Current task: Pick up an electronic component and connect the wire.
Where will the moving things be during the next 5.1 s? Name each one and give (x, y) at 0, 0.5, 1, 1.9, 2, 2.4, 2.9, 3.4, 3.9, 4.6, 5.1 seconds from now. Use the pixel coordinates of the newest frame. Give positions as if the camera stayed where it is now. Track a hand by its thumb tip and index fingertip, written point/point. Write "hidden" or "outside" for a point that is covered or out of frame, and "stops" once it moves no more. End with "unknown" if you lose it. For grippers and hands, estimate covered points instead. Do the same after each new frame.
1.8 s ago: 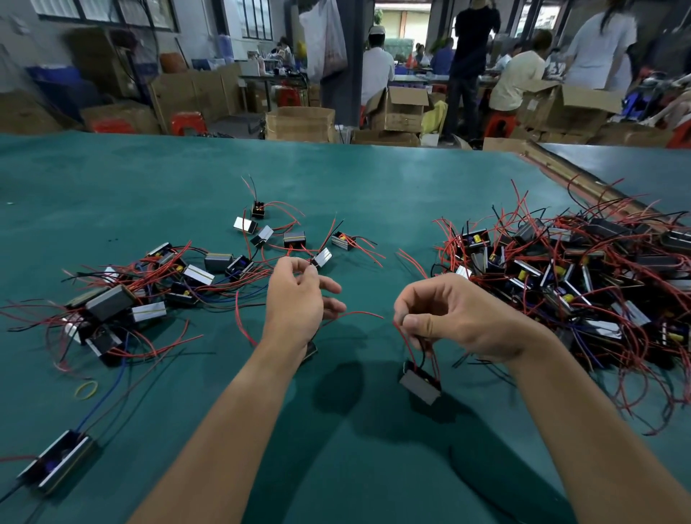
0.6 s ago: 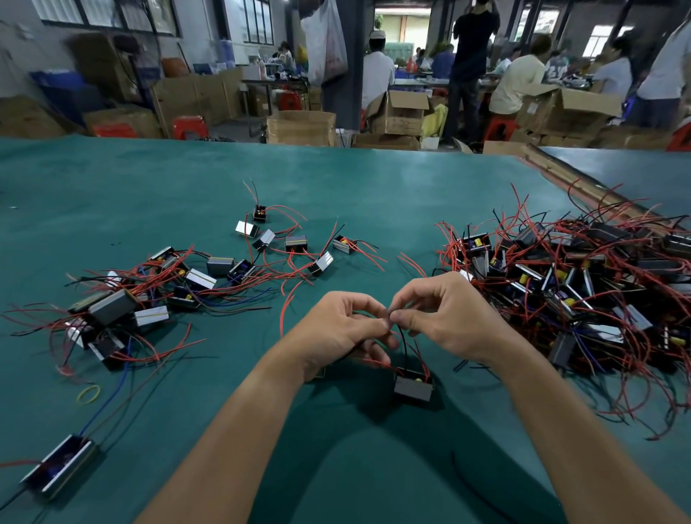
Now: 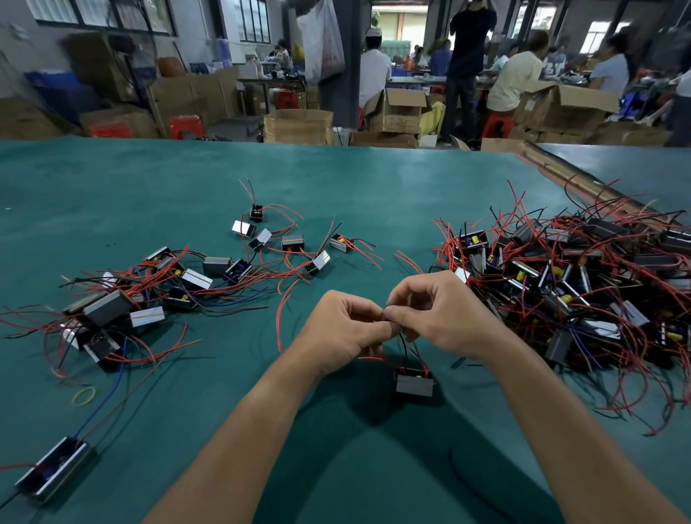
grey metal-cased module with red and black wires: (413, 384) (414, 383) (417, 384) (423, 381) (423, 382) (417, 381) (402, 379) (401, 381) (400, 382) (404, 388) (395, 386)
right hand: (385, 311)/(391, 317) (392, 309)/(395, 316) (391, 309)/(397, 313) (394, 307)/(400, 307) (394, 308)/(398, 308) (395, 310)/(398, 314) (397, 317)/(396, 314) (398, 317)/(401, 315) (397, 324)/(394, 318) (400, 328)/(403, 335) (400, 330)/(395, 320)

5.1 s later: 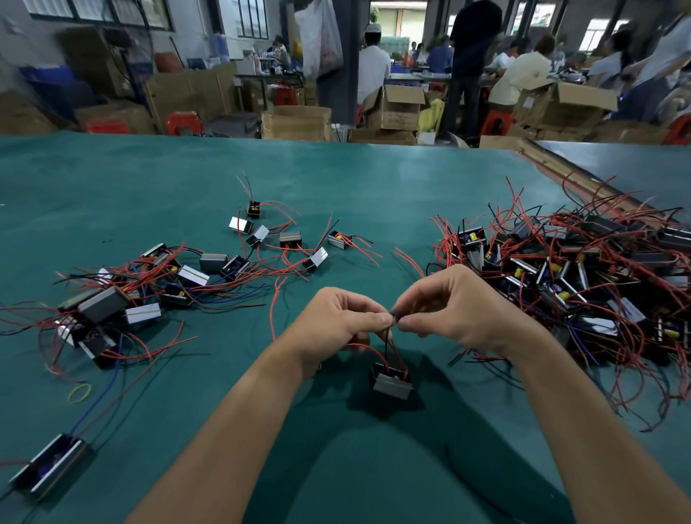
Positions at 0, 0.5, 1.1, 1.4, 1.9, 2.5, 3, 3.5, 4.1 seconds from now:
grey metal-cased module with red and black wires: (392, 382) (400, 384) (400, 374) (402, 371) (394, 372) (399, 375) (395, 368) (386, 361) (384, 362)
left hand: (391, 321)/(394, 328) (392, 323)/(395, 327) (389, 314)/(394, 316) (387, 315)/(393, 318) (386, 313)/(390, 316) (385, 315)/(391, 321) (385, 312)/(390, 317) (373, 303)/(375, 306) (370, 307)/(367, 311)
right hand: (396, 327)/(391, 317) (389, 316)/(403, 326) (396, 313)/(392, 311) (391, 312)/(402, 325) (391, 319)/(398, 317) (391, 306)/(399, 319) (388, 304)/(404, 317) (372, 327)/(378, 338) (375, 335)/(382, 345)

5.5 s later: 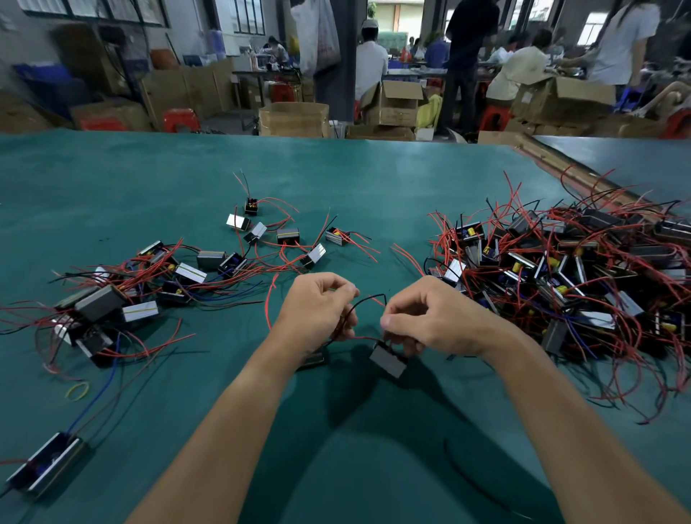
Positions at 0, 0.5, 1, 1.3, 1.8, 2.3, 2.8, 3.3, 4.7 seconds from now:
grey metal-cased module with red and black wires: (389, 360) (389, 358) (399, 367) (405, 364) (403, 370) (403, 369) stops
left hand: (352, 285)/(357, 298) (370, 320)/(366, 313) (367, 330)/(369, 334) (374, 324)/(372, 335) (378, 300)/(369, 309) (381, 316)/(385, 319) (401, 319)/(402, 325) (397, 318)/(397, 324) (389, 309)/(391, 317)
right hand: (381, 321)/(395, 342) (391, 313)/(384, 324) (397, 303)/(396, 319) (400, 296)/(399, 312) (390, 308)/(386, 313) (387, 308)/(392, 307) (383, 300)/(399, 315) (392, 304)/(398, 299) (393, 306)/(401, 315)

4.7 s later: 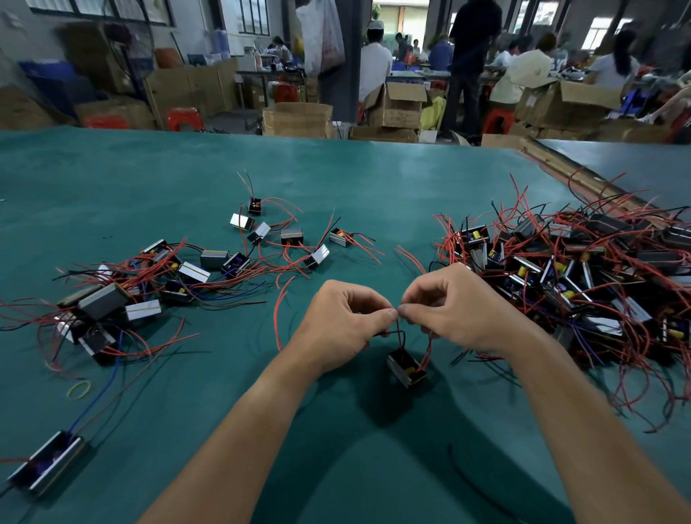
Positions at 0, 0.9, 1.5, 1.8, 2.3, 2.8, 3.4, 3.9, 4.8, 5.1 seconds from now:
right hand: (397, 308)/(405, 317) (399, 309)/(395, 316) (400, 318)/(410, 337) (396, 320)/(401, 323) (398, 327)/(400, 317) (391, 319)/(397, 317) (394, 315)/(405, 324) (402, 304)/(405, 309) (393, 309)/(396, 314) (390, 319)/(395, 325)

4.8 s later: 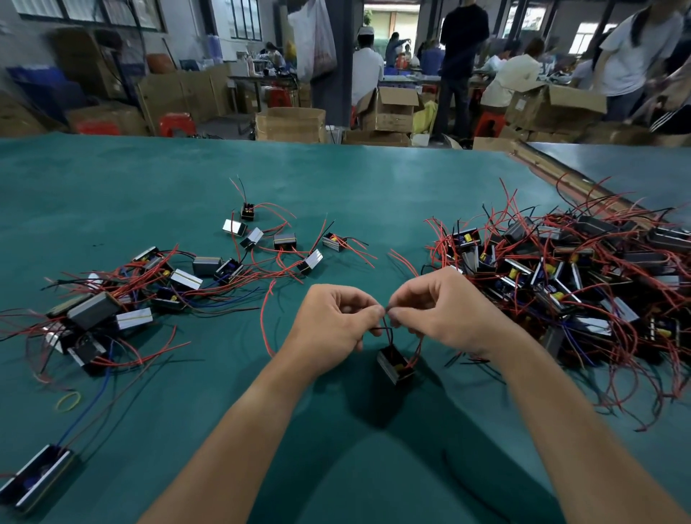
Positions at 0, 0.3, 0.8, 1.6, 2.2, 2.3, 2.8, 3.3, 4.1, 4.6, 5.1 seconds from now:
grey metal-cased module with red and black wires: (394, 364) (393, 363) (395, 363) (387, 360) (388, 358) (388, 359) (395, 345) (408, 285) hidden hidden hidden
grey metal-cased module with long red wires: hidden hidden hidden hidden hidden (313, 366) (318, 360) (402, 310) hidden hidden hidden
small silver-sided module with red wires: (311, 260) (311, 260) (311, 260) (311, 260) (311, 260) (311, 260) (311, 260) (311, 260) (311, 260) (311, 260) (325, 276)
small grey and black module with red wires: (285, 242) (285, 242) (285, 242) (285, 242) (285, 242) (285, 242) (285, 242) (285, 242) (285, 242) (285, 242) (303, 268)
left hand: (380, 308)/(384, 317) (381, 311)/(387, 321) (391, 314)/(396, 322) (383, 311)/(386, 320) (365, 267)/(361, 310) (339, 262)/(345, 321) (346, 275)/(352, 303) (310, 289)/(325, 270) (318, 310)/(333, 282) (319, 304)/(315, 274) (325, 253)/(301, 219)
right hand: (387, 314)/(390, 319) (384, 324)/(388, 330) (392, 320)/(407, 328) (385, 319)/(393, 321) (391, 306)/(402, 313) (391, 305)/(402, 314) (397, 291)/(405, 300) (439, 219)/(442, 229) (459, 230)/(446, 187) (378, 333)/(359, 330) (364, 322)/(342, 316)

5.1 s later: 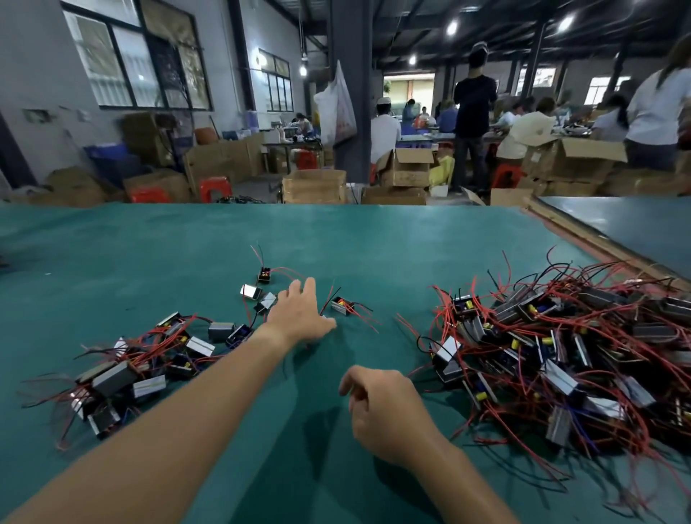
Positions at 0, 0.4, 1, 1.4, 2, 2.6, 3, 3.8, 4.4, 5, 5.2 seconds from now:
small silver-sided module with red wires: (326, 346) (337, 361) (356, 385) (349, 379) (363, 373) (392, 356) (379, 406) (392, 445) (390, 437) stops
small grey and black module with red wires: (305, 338) (320, 362) (345, 402) (326, 401) (322, 395) (316, 399) (312, 402) (330, 429) (319, 436) stops
left hand: (330, 319)/(310, 286) (327, 315)/(313, 310) (346, 380)/(341, 377) (310, 385)/(320, 366) (316, 385)/(317, 355) (304, 357)/(321, 359) (311, 361)/(322, 359) (334, 388)/(338, 388) (351, 379)/(344, 367) (327, 383)/(322, 378) (329, 391)/(319, 375)
right hand: (362, 395)/(341, 387) (368, 395)/(350, 387) (357, 374)/(377, 391) (361, 377)/(370, 382) (372, 367)/(390, 383) (409, 355)/(425, 378) (387, 396)/(389, 390) (359, 416)/(370, 419) (374, 402)/(380, 394) (369, 411)/(371, 407) (371, 406)/(371, 408)

